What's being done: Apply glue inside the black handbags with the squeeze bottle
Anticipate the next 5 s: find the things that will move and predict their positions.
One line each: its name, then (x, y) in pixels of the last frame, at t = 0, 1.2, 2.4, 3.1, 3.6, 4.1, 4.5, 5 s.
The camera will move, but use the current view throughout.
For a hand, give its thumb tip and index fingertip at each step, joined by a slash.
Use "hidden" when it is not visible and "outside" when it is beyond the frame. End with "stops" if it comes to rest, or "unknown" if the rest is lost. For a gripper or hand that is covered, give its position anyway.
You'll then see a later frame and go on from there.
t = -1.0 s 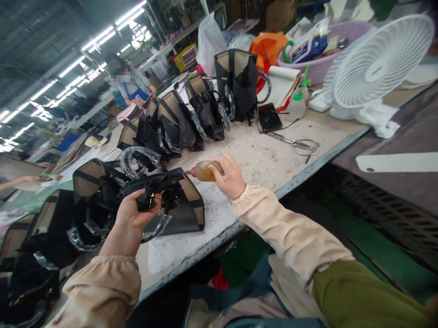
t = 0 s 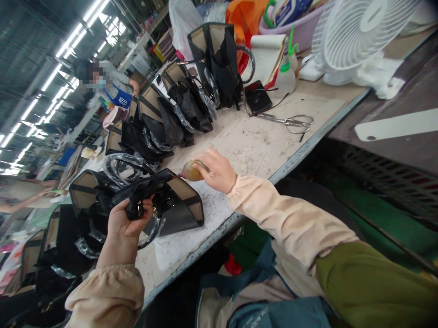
amber glue squeeze bottle with red nozzle: (194, 170) (196, 170) (200, 166) (203, 168) (203, 170) (202, 168) stops
left hand: (137, 201)/(144, 191) (137, 204)/(139, 194) (135, 207)/(138, 199) (136, 208)/(137, 202) (136, 209)/(134, 205) (137, 208)/(134, 205) (137, 208)/(137, 203) (138, 207)/(140, 200)
right hand: (195, 165)/(191, 163) (197, 162)/(193, 161) (204, 152)/(203, 152) (207, 152)/(208, 154) (207, 154)/(207, 156) (206, 152)/(207, 153) (200, 158)/(198, 157) (205, 153)/(204, 152)

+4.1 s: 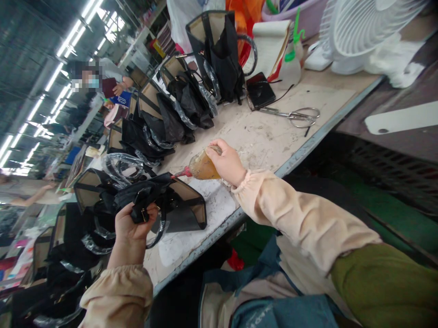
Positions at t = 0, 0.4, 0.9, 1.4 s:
right hand: (207, 149)/(207, 150) (201, 155)/(199, 155) (206, 149)/(205, 149) (206, 149)/(205, 149)

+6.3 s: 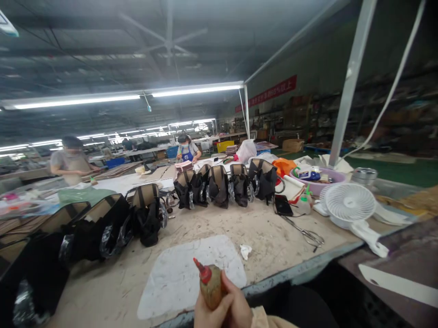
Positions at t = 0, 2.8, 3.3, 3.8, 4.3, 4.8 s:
amber glue squeeze bottle with red nozzle: (211, 285) hidden hidden (292, 236) stops
black handbag with plastic-wrapped handles: hidden hidden hidden hidden (202, 285) (205, 264)

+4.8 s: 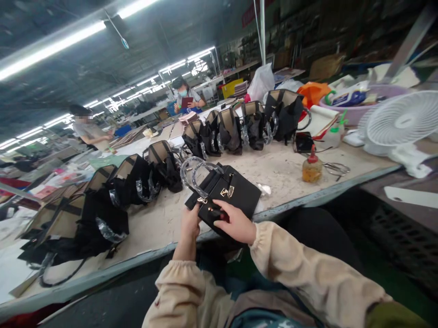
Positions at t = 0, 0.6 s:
left hand: (202, 201)/(199, 195) (207, 205)/(218, 190)
right hand: (217, 223)/(213, 202) (256, 185)/(252, 188)

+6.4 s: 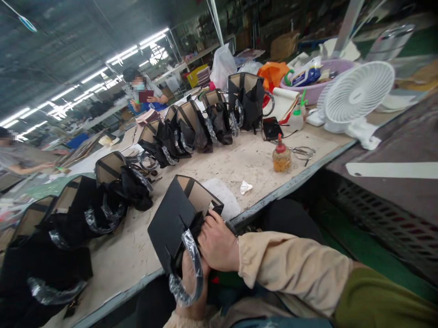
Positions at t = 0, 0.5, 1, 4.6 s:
amber glue squeeze bottle with red nozzle: (281, 158) (281, 158) (281, 158) (233, 202)
black handbag with plastic-wrapped handles: (183, 221) (183, 224) (181, 225) (166, 223)
right hand: (198, 241)/(196, 235) (208, 236)/(209, 222) (215, 222)/(220, 224) (235, 209)/(231, 194)

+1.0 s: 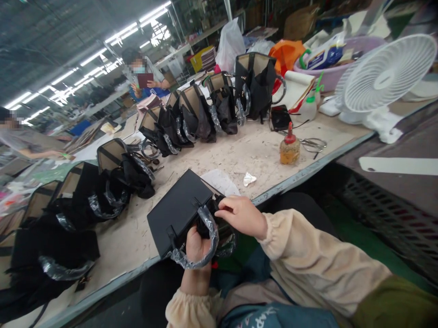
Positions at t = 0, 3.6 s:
amber glue squeeze bottle with red nozzle: (289, 149) (235, 194)
black handbag with plastic-wrapped handles: (182, 214) (167, 212)
left hand: (201, 216)/(202, 209) (136, 248)/(147, 233)
right hand: (216, 213)/(221, 215) (237, 201)/(234, 186)

